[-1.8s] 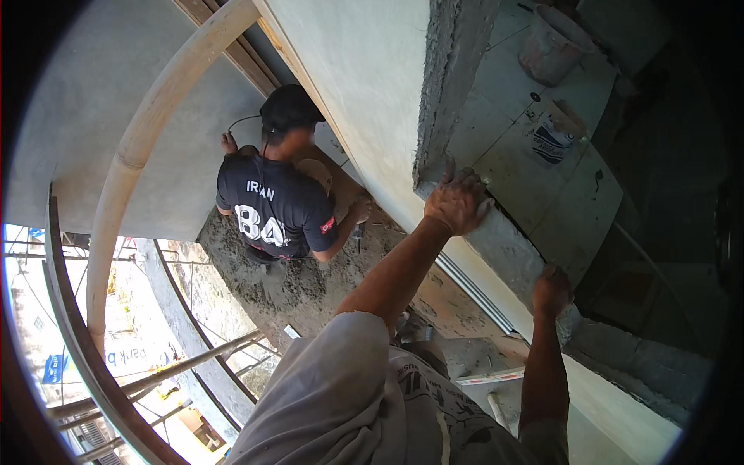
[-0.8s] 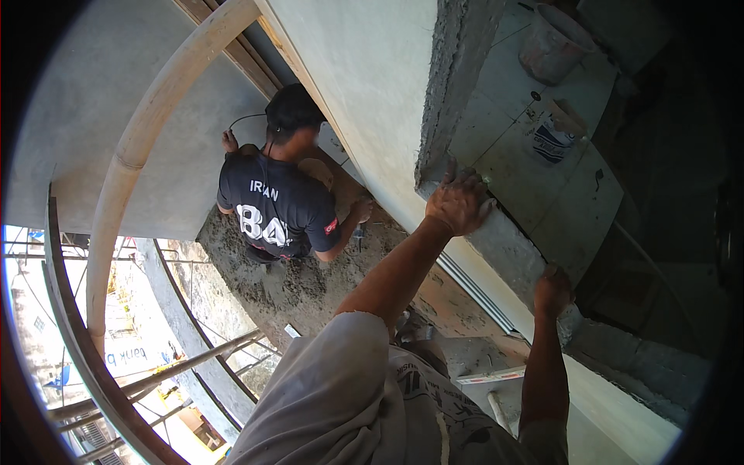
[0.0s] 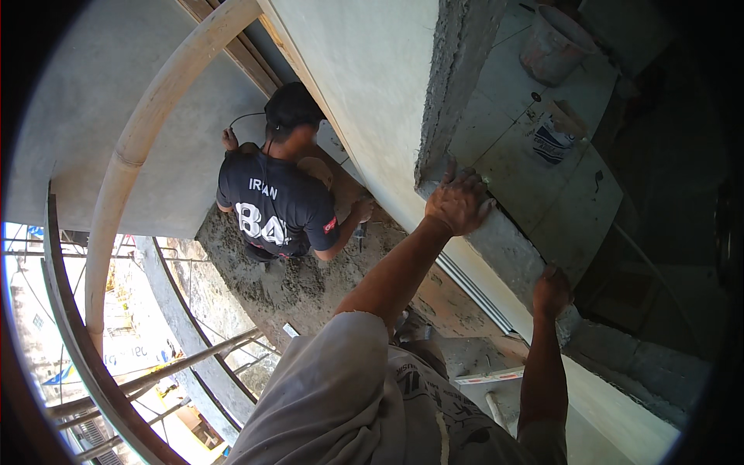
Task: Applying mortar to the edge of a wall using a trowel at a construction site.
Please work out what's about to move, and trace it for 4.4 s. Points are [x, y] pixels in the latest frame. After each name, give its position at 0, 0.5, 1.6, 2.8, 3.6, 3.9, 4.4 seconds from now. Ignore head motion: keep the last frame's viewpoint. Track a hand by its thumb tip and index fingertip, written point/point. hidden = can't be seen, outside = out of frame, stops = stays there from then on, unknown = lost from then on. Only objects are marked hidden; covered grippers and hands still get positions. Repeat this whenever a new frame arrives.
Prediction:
left hand: [491, 204]/[484, 186] [491, 204]/[485, 187] [491, 204]/[485, 188] [492, 204]/[485, 187] [490, 203]/[486, 187] [482, 204]/[478, 184] [471, 200]/[466, 182]
right hand: [553, 265]/[555, 270] [552, 265]/[554, 270] [552, 265]/[554, 272] [554, 264]/[555, 271] [553, 266]/[555, 270] [548, 262]/[552, 269] [533, 262]/[538, 270]

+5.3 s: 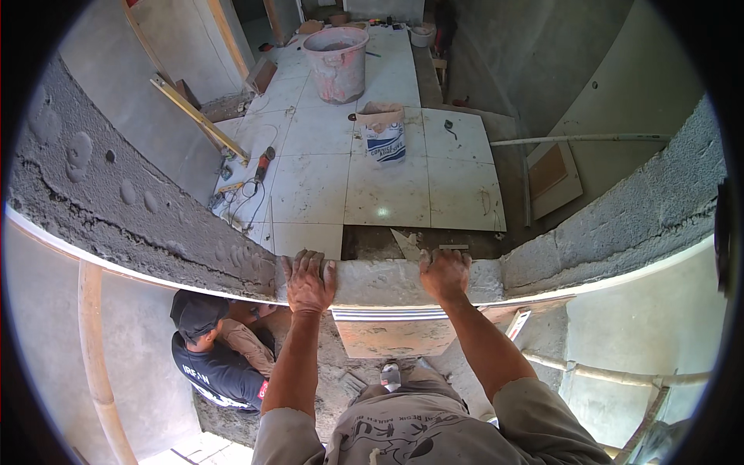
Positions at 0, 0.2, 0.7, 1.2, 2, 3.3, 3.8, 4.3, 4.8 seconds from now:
right hand: [422, 259]/[437, 258] [423, 257]/[436, 259] [423, 257]/[436, 259] [421, 259]/[436, 258] [434, 250]/[445, 251] stops

